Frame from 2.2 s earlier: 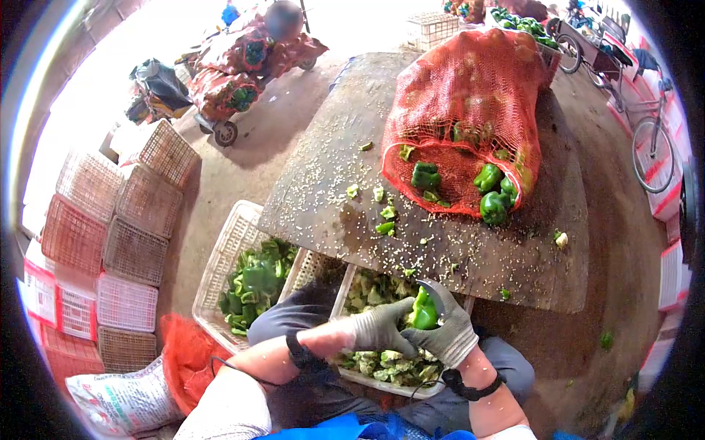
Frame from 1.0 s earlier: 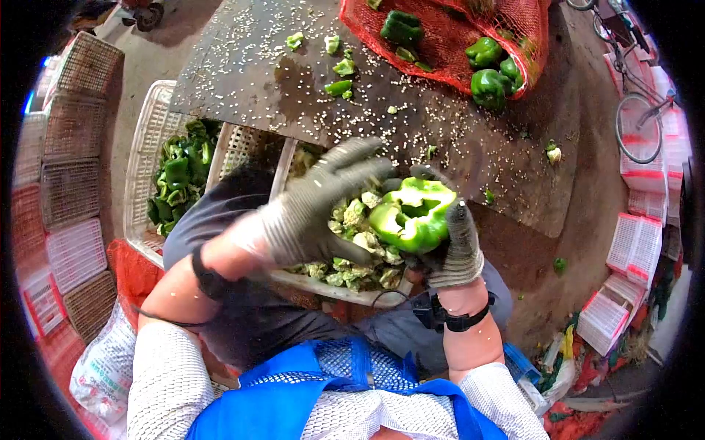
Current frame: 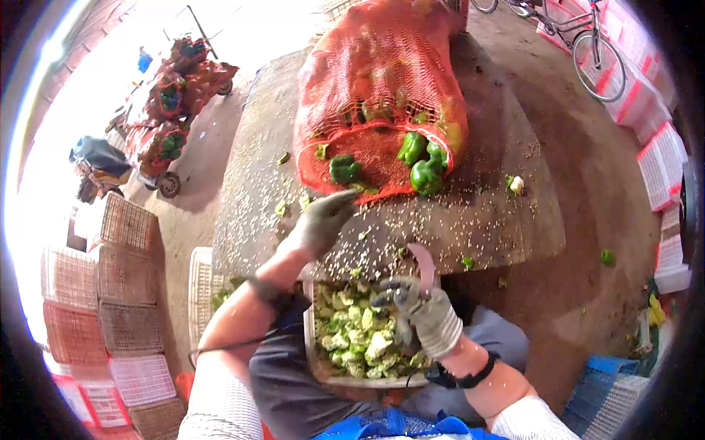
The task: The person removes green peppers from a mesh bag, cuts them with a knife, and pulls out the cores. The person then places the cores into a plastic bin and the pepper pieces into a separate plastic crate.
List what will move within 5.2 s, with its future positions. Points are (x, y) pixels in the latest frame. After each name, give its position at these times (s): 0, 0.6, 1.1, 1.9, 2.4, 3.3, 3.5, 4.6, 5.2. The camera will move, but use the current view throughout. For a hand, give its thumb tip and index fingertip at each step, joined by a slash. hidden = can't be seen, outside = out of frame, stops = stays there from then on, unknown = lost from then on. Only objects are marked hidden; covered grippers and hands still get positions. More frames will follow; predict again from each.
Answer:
curved knife: (424, 280) (428, 235) (424, 232) (401, 282) (379, 297) (355, 291) (355, 287) hidden (377, 296)
large green pepper: hidden hidden hidden (403, 152) (330, 278) (317, 277) (328, 278) (329, 288) (353, 312)
round green pepper: hidden (368, 114) (354, 136) (323, 166) stops
red mesh bag of peppers: (380, 99) (394, 93) (398, 104) (395, 105) (347, 173) stops
left hand: (349, 211)/(353, 197) (376, 88)/(374, 84) (380, 103)/(375, 100) (416, 160)/(407, 136) (333, 280)/(305, 238) (341, 296)/(313, 259) (348, 298)/(328, 261) (336, 300)/(322, 257) (316, 302)/(342, 280)
right hand: (395, 293)/(385, 283) (408, 239)/(398, 244) (406, 239)/(397, 235) (382, 293)/(379, 275) (363, 309)/(363, 276) (342, 310)/(339, 285) (346, 313)/(343, 286) (327, 326)/(344, 267) (350, 333)/(354, 275)

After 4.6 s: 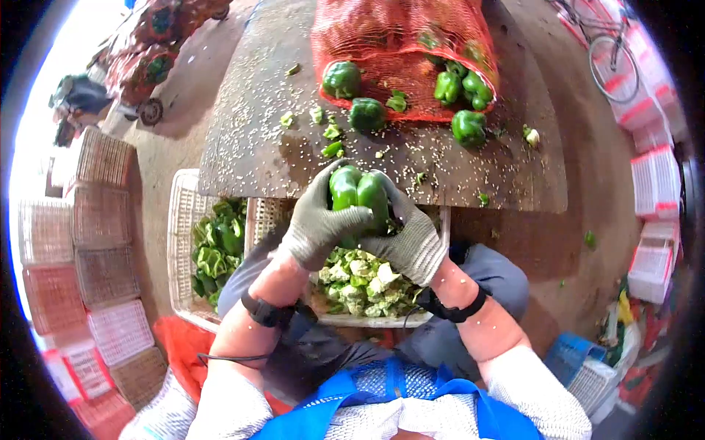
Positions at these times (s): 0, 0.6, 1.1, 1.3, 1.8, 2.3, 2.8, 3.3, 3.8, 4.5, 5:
curved knife: hidden (418, 212) (411, 219) (408, 221) (402, 227) (406, 229) (411, 232) (429, 211) (432, 211) (413, 195) (400, 231)
large green pepper: (359, 200) (387, 231) (405, 214) (409, 209) (390, 248) (397, 220) (246, 254) hidden hidden hidden hidden
green pepper half: hidden (345, 226) (317, 155) (294, 145) (294, 145) (294, 145) (294, 145) (301, 143) (361, 198) (381, 199) (354, 224)
left hand: (371, 214)/(348, 166) (347, 216)/(370, 195) (298, 143)/(292, 135) (359, 215)/(356, 177) (383, 286)/(374, 268) (356, 232)/(355, 182) (266, 291)/(252, 277) (298, 164)/(298, 144) (361, 220)/(357, 209) (360, 213)/(355, 209) (337, 262)/(343, 240)
right hand: (356, 247)/(379, 177) (386, 256)/(389, 188) (422, 222)/(405, 209) (420, 216)/(396, 205) (378, 258)/(384, 208) (417, 216)/(393, 205) (403, 257)/(379, 218) (406, 227)/(404, 193) (401, 237)/(411, 184) (393, 220)/(375, 204) (389, 245)/(371, 216)

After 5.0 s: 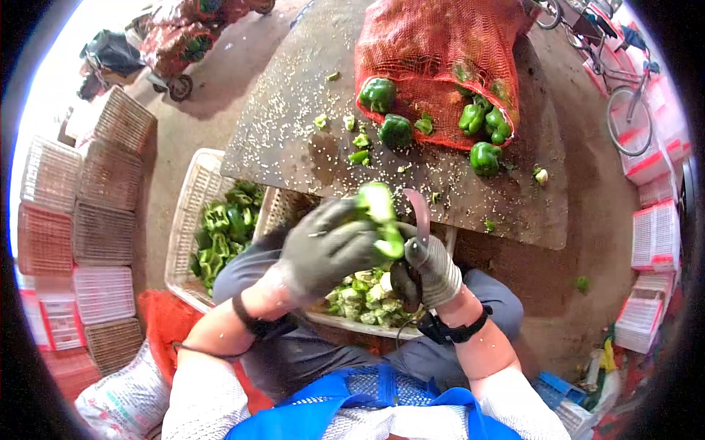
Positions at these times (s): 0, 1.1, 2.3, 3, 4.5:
curved knife: (420, 233) (447, 222) (382, 230) (460, 210) (429, 235)
round green pepper: (377, 95) (359, 91) (371, 161) (422, 223) (411, 249)
left hand: (356, 254)/(367, 233) (382, 100)/(365, 77) (347, 135)/(381, 145) (437, 232)/(420, 192) (403, 285)/(410, 252)
right hand: (411, 240)/(392, 218) (425, 238)/(426, 216) (370, 249)/(373, 239) (423, 238)/(441, 183) (399, 264)/(409, 209)

